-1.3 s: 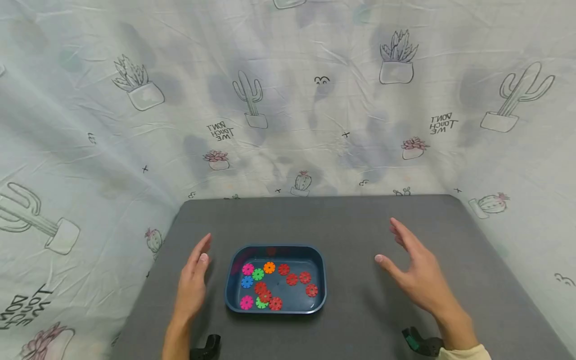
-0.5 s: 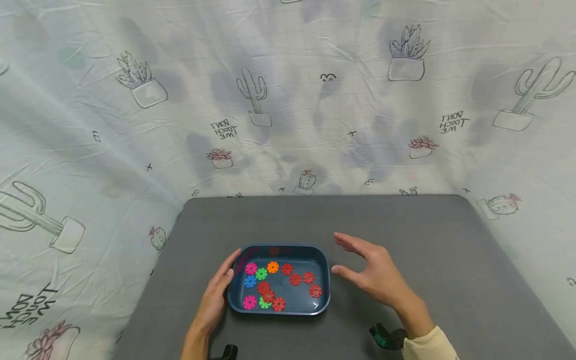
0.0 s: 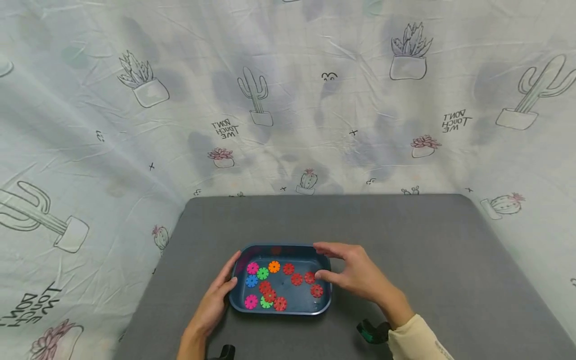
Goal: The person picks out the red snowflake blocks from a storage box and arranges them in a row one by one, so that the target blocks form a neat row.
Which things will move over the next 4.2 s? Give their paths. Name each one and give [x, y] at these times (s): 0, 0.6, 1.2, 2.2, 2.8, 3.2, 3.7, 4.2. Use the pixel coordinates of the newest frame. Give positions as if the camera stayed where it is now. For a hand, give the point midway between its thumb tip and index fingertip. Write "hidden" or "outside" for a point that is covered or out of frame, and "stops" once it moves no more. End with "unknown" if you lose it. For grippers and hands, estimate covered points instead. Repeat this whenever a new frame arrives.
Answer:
right hand: [312, 264] [301, 275] [301, 285] [304, 280] [302, 282] [303, 283] [303, 279] [302, 284]

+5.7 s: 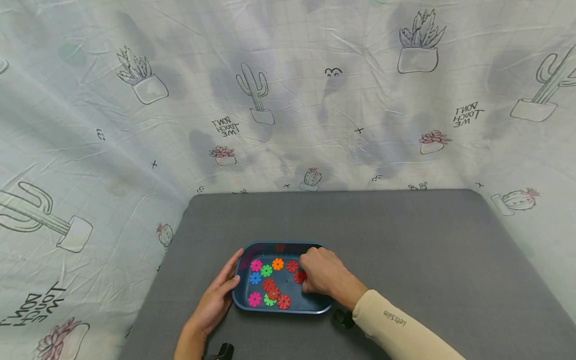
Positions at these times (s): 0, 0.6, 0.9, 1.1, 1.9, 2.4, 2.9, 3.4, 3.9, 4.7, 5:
red snowflake block: hidden hidden hidden hidden [301, 272] [307, 268] [340, 265] [358, 265] [346, 261] [342, 263] [341, 265]
right hand: [304, 284] [303, 284] [301, 281] [301, 281] [298, 280] [300, 274] [335, 269] [355, 270] [343, 265] [338, 268] [337, 269]

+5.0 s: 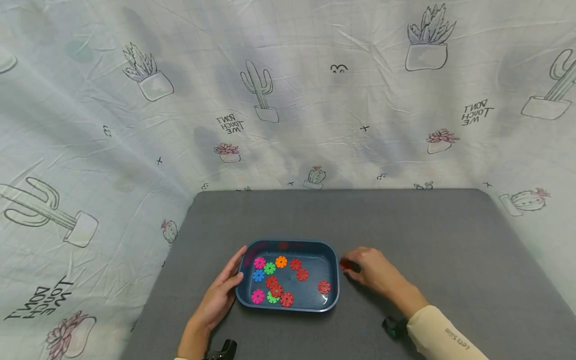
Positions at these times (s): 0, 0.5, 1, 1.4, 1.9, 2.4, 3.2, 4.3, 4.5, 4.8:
right hand: [342, 269] [341, 262] [325, 259] [303, 262] [295, 275] [294, 281] stops

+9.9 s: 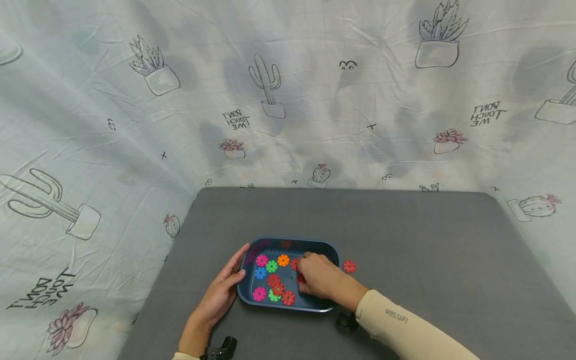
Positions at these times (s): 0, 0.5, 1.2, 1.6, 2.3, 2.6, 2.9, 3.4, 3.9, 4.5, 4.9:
red snowflake block: hidden [298, 278] [297, 283] [294, 279] [341, 275] [378, 276] [384, 274] [370, 268] [364, 268] hidden hidden
right hand: [300, 285] [295, 281] [297, 291] [288, 285] [339, 280] [377, 282] [382, 280] [369, 273] [361, 271] [350, 262] [312, 264]

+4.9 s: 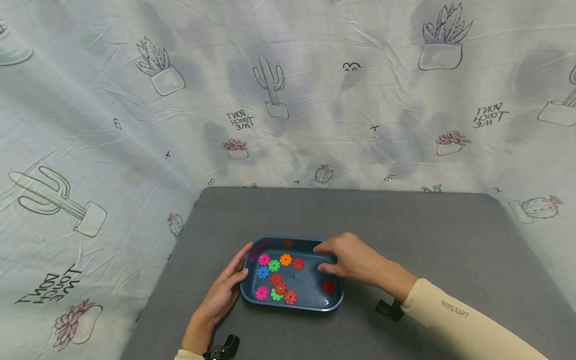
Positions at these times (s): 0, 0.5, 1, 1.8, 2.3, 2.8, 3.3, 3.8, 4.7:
right hand: [315, 263] [298, 266] [293, 273] [294, 275] [289, 272] [286, 269] [276, 277] [268, 276] [266, 275]

